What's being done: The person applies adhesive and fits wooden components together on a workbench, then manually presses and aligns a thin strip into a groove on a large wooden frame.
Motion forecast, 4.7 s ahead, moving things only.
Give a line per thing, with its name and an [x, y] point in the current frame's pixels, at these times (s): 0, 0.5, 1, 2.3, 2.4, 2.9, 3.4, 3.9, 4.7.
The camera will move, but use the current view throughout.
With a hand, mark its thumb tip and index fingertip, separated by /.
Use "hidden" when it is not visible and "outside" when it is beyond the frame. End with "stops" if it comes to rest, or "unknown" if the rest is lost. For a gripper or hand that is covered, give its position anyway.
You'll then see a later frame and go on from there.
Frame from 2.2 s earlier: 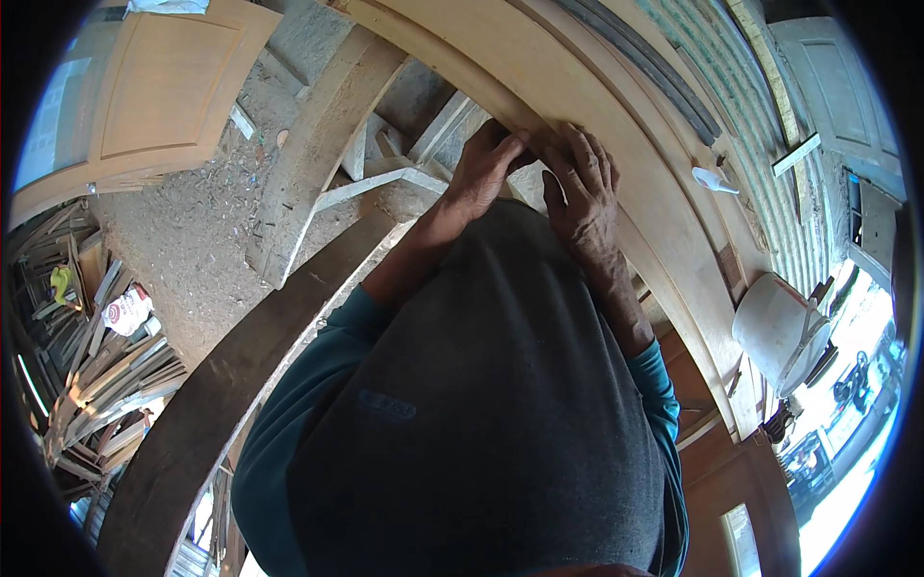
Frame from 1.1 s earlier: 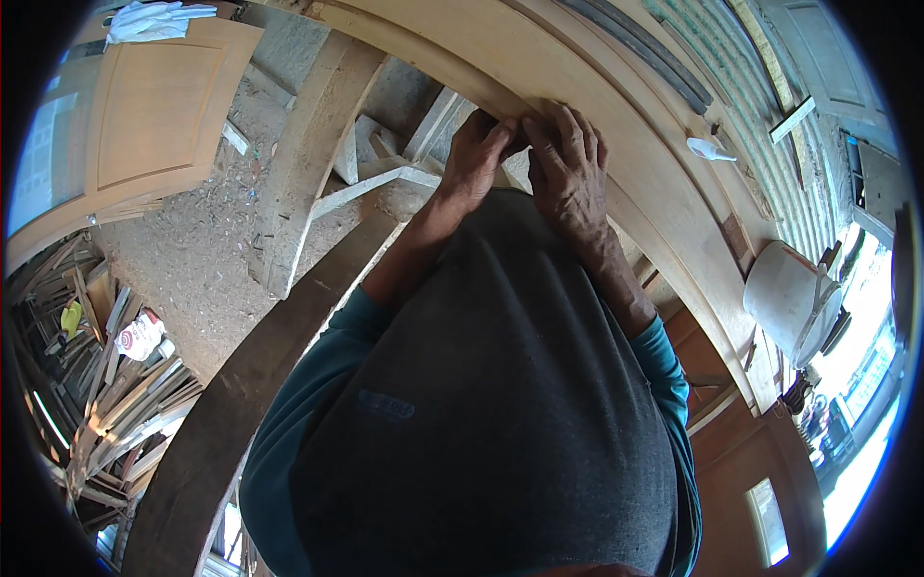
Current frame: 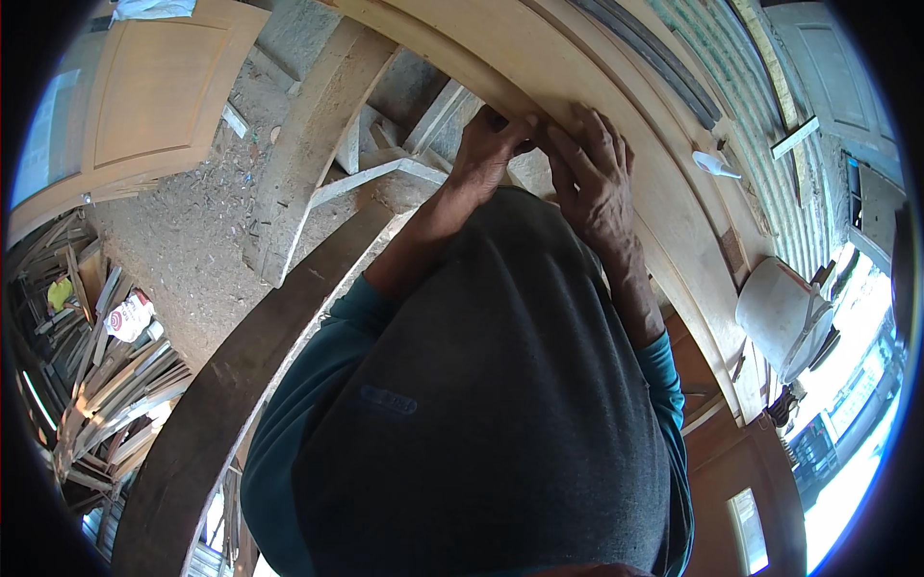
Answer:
right hand: [556, 165]/[552, 128] [549, 168]/[547, 128] [548, 158]/[544, 123] [552, 153]/[547, 122] [553, 153]/[546, 123] [554, 141]/[544, 108] [558, 160]/[539, 123] [562, 160]/[542, 119] [547, 159]/[538, 111]

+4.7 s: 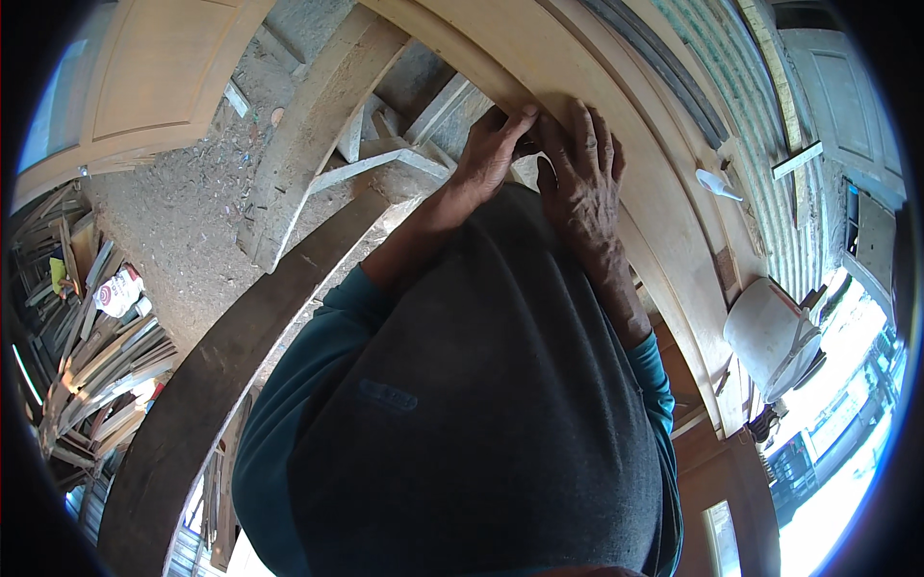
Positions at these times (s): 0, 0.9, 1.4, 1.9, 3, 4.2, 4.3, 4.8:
right hand: [551, 164]/[546, 117] [528, 175]/[550, 122] [548, 217]/[569, 177] [538, 185]/[553, 136] [535, 172]/[558, 126] [579, 178]/[590, 156] [607, 189]/[616, 173] [689, 194]/[720, 201]

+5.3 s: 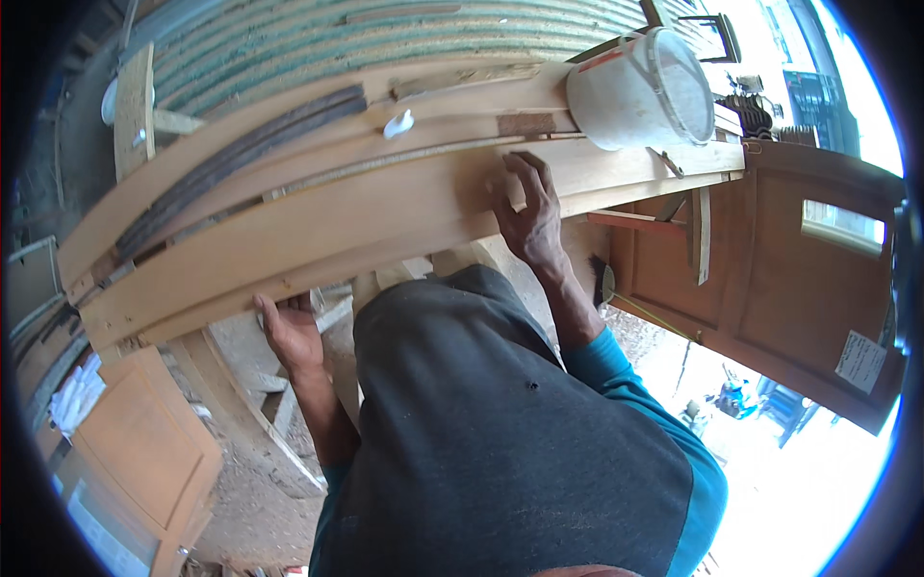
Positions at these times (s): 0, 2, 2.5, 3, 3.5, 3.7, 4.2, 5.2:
small white glue bottle with long nozzle: hidden [652, 152] [457, 273] [450, 278] [406, 286] [396, 280] [383, 268] [338, 277]
left hand: [253, 301]/[264, 271] [270, 277]/[272, 256] [290, 258]/[282, 250] [279, 277]/[282, 254] [274, 285]/[281, 262] [275, 281]/[284, 259] [293, 263]/[287, 255] [274, 271]/[286, 254]
right hand: [493, 187]/[508, 156] [665, 153]/[649, 129] [451, 288]/[447, 272] [446, 292]/[442, 276] [415, 302]/[403, 284] [405, 296]/[395, 278] [386, 283]/[386, 263] [339, 291]/[339, 272]

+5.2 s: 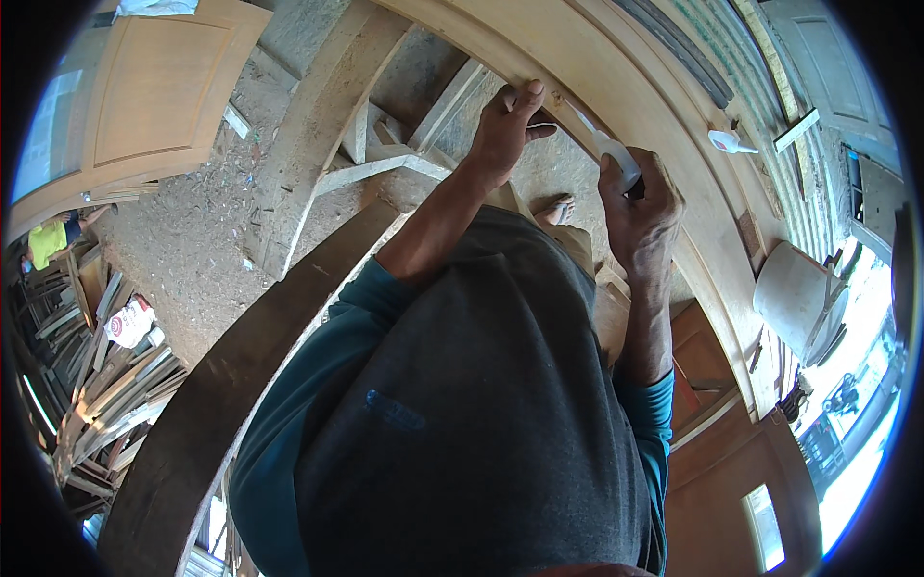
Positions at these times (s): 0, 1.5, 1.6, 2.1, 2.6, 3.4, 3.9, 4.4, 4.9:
small white glue bottle with long nozzle: [616, 156] [609, 142] [609, 141] [611, 143] [611, 143] [589, 126] [629, 215] [723, 303] [784, 383]
left hand: [534, 85]/[544, 89] [535, 85]/[544, 96] [536, 85]/[544, 97] [536, 85]/[543, 98] [536, 86]/[544, 100] [519, 88]/[525, 87] [555, 171]/[556, 175] [684, 285]/[676, 287] [720, 284]/[709, 277]
right hand: [607, 164]/[618, 154] [598, 148]/[608, 140] [598, 148]/[608, 140] [601, 149]/[609, 140] [599, 150]/[609, 142] [586, 143]/[601, 135] [626, 230]/[625, 217] [717, 317]/[716, 303] [775, 381]/[788, 373]

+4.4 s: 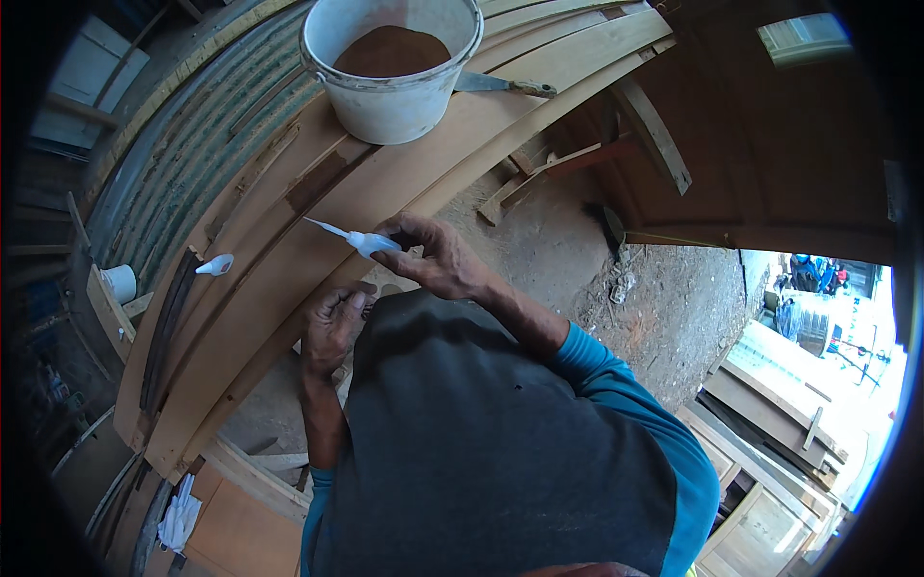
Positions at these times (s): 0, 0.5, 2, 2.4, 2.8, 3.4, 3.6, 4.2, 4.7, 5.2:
small white glue bottle with long nozzle: [370, 244] [519, 70] hidden hidden hidden hidden hidden hidden hidden hidden
left hand: [355, 297]/[366, 294] [378, 210]/[378, 217] [285, 339]/[295, 325] [276, 335]/[275, 318] [276, 335]/[274, 319] [256, 427]/[258, 416] [219, 467]/[221, 462] [190, 466]/[202, 461] [187, 454]/[200, 473] [186, 450]/[201, 472]
right hand: [380, 261]/[377, 245] [513, 94]/[501, 62] [428, 18]/[407, 3] [397, 17]/[384, 11] [389, 33]/[383, 32] outside [249, 74]/[250, 72] [157, 417]/[153, 414] [177, 453]/[175, 449] [178, 452]/[177, 449]

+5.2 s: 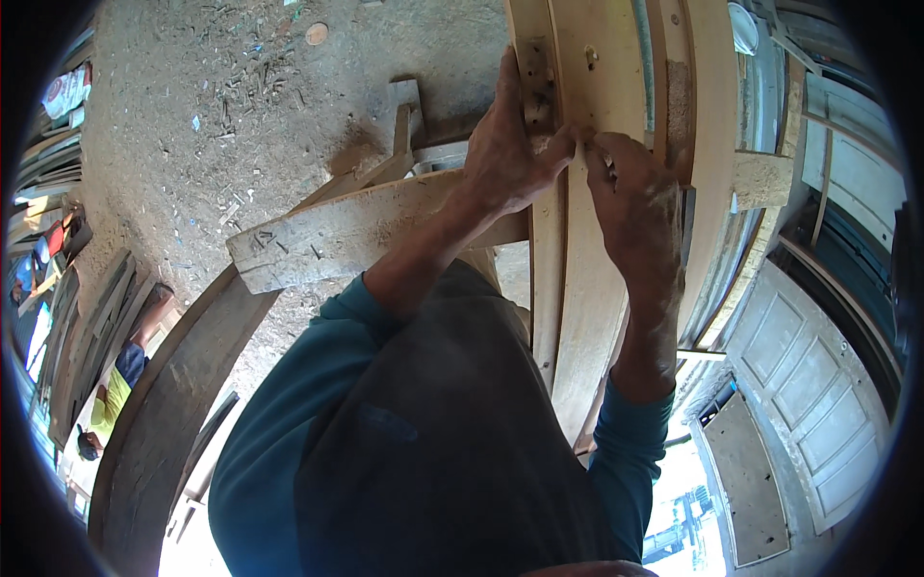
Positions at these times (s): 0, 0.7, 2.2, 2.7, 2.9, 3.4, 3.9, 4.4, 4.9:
left hand: [576, 137]/[502, 55] [578, 136]/[506, 56] [587, 146]/[504, 60] [591, 147]/[505, 56] [589, 147]/[502, 56] [586, 148]/[503, 57] [592, 149]/[506, 60] stops
right hand: [599, 155]/[602, 150] [599, 153]/[600, 140] [613, 86]/[614, 73] [606, 71]/[603, 58] stops

